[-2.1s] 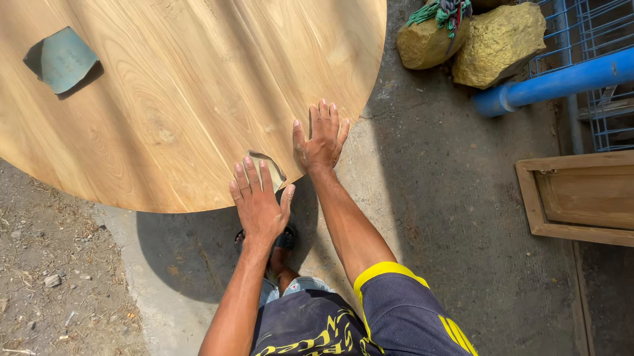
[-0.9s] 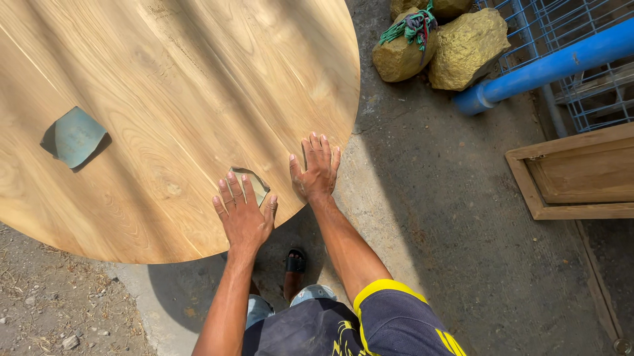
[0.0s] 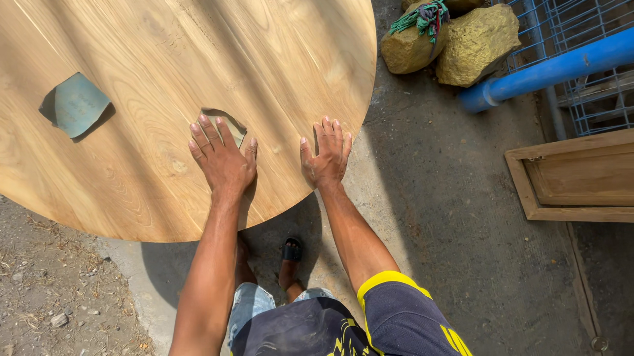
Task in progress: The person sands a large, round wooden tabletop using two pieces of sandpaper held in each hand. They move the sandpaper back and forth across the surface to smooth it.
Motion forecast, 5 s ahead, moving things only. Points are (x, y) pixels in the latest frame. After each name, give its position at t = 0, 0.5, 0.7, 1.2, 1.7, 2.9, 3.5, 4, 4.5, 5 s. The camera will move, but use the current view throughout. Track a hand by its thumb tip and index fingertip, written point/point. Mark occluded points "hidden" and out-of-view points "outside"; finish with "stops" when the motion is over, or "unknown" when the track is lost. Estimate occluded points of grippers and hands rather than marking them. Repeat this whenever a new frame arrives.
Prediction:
folded beige sandpaper: (225, 129) (227, 127) (285, 180) (275, 169) (251, 149) (235, 140) (230, 130) (263, 168) (259, 161) (240, 152)
left hand: (258, 147)/(220, 127) (256, 140)/(223, 125) (311, 201)/(285, 177) (301, 189)/(275, 166) (283, 166)/(248, 147) (275, 161)/(237, 139) (268, 152)/(229, 129) (297, 190)/(263, 165) (292, 184)/(259, 159) (287, 174)/(249, 152)

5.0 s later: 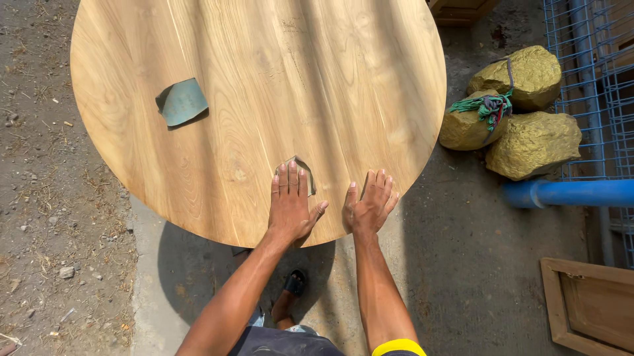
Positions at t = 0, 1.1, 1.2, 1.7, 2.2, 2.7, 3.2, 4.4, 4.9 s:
folded beige sandpaper: (296, 177) (261, 60) (270, 91) (280, 88) (274, 74) (286, 70) (279, 31) (275, 75) (297, 146)
left hand: (331, 210)/(303, 179) (294, 87)/(268, 58) (301, 123)/(279, 90) (314, 118)/(289, 92) (309, 99)/(282, 77) (321, 94)/(294, 73) (315, 50)/(286, 29) (305, 98)/(286, 74) (321, 174)/(311, 144)
right hand: (353, 190)/(371, 178) (357, 163)/(383, 159) (357, 163)/(382, 158) (356, 165)/(382, 159) (356, 166)/(382, 160) (356, 165)/(382, 160) (358, 167)/(384, 160) (359, 165)/(385, 160) (378, 261)/(394, 257)

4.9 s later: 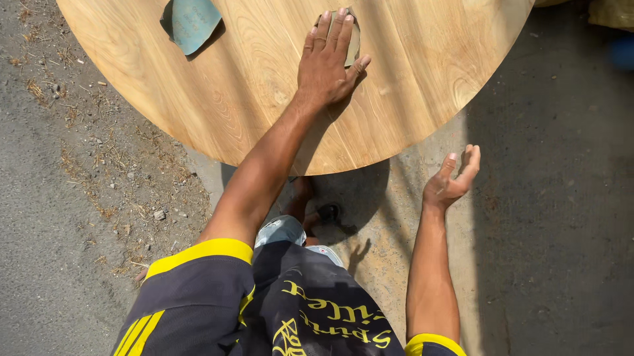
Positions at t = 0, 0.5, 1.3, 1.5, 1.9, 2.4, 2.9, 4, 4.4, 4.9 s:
folded beige sandpaper: (339, 38) (368, 66) (401, 70) (404, 67) (410, 49) (422, 88) (427, 98) (417, 54) (578, 179) (493, 205)
left hand: (375, 69)/(356, 31) (405, 104)/(389, 62) (408, 105)/(408, 71) (427, 109)/(413, 67) (434, 87)/(424, 48) (449, 104)/(434, 69) (460, 117)/(428, 86) (447, 69)/(421, 45) (582, 195)/(567, 179) (505, 196)/(492, 196)
right hand: (454, 163)/(473, 155) outside/(368, 355) (377, 327)/(378, 318) (380, 318)/(377, 319) (414, 295)/(415, 292) (445, 323)/(443, 316) (511, 306)/(506, 303) (542, 274)/(534, 271) (579, 255)/(570, 251) (499, 202)/(494, 196)

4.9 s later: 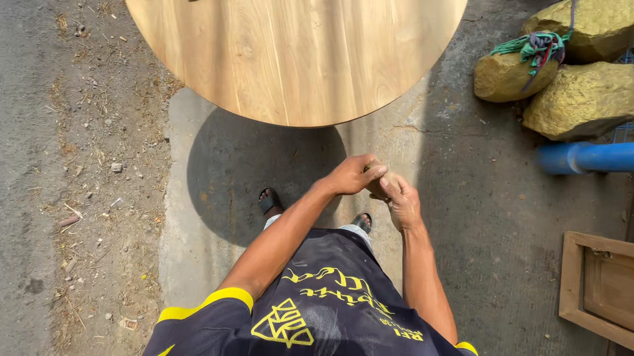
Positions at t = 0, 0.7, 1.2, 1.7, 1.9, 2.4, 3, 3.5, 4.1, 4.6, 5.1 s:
folded beige sandpaper: (377, 184) (288, 38) (284, 28) outside (295, 79) (290, 84) (278, 82) (261, 83) (281, 109) (291, 105) (304, 116)
blue-green sandpaper sheet: (193, 1) (193, 1) outside outside outside outside outside outside outside outside outside
left hand: (383, 170)/(378, 175) (204, 1)/outside outside outside outside outside outside outside outside outside outside
right hand: (384, 185)/(383, 181) (257, 61)/(278, 43) (257, 40)/(275, 32) outside (277, 57)/(300, 72) (274, 64)/(294, 84) (273, 57)/(287, 79) (255, 59)/(268, 84) (279, 83)/(286, 112) (280, 86)/(294, 103) (299, 98)/(313, 114)

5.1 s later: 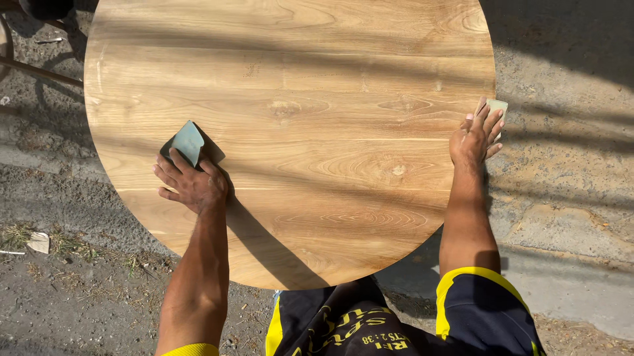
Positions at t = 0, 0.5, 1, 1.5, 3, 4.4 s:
folded beige sandpaper: (492, 116) (494, 126) (474, 119) (453, 116) (499, 76) (330, 83)
right hand: (465, 120)/(485, 107) (468, 127)/(490, 115) (445, 130)/(464, 116) (437, 127)/(453, 117) (492, 83)/(504, 69) (329, 109)/(339, 90)

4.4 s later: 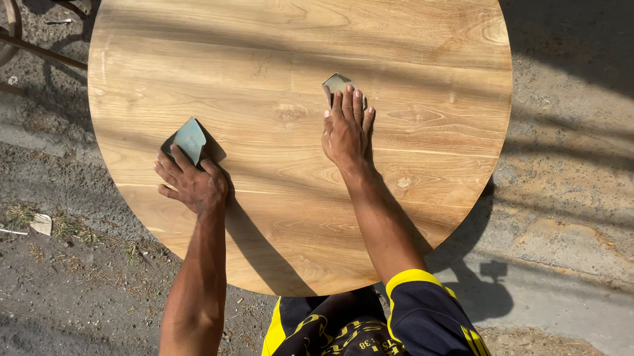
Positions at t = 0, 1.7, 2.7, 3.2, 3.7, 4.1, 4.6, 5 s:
folded beige sandpaper: (341, 92) hidden (333, 114) (351, 126) (367, 116) (239, 100) (318, 114) (395, 127)
right hand: (339, 119)/(350, 99) (455, 66)/(465, 36) (453, 68)/(464, 36) (451, 69)/(461, 39) (452, 69)/(463, 40) (452, 69)/(463, 40) (454, 71)/(464, 42) (458, 83)/(462, 44)

